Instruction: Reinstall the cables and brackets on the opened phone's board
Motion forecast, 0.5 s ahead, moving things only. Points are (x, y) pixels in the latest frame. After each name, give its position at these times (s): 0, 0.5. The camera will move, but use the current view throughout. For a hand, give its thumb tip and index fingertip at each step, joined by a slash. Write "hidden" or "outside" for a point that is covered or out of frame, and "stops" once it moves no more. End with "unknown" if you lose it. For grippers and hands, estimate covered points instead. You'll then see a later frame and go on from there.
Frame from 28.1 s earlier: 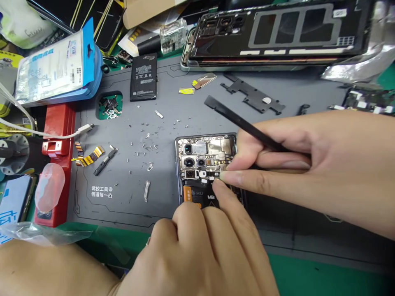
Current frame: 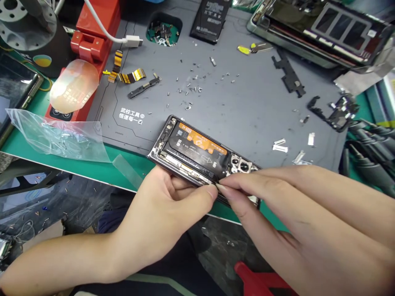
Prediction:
left hand: (251, 196)/(243, 176) (239, 193)/(199, 194)

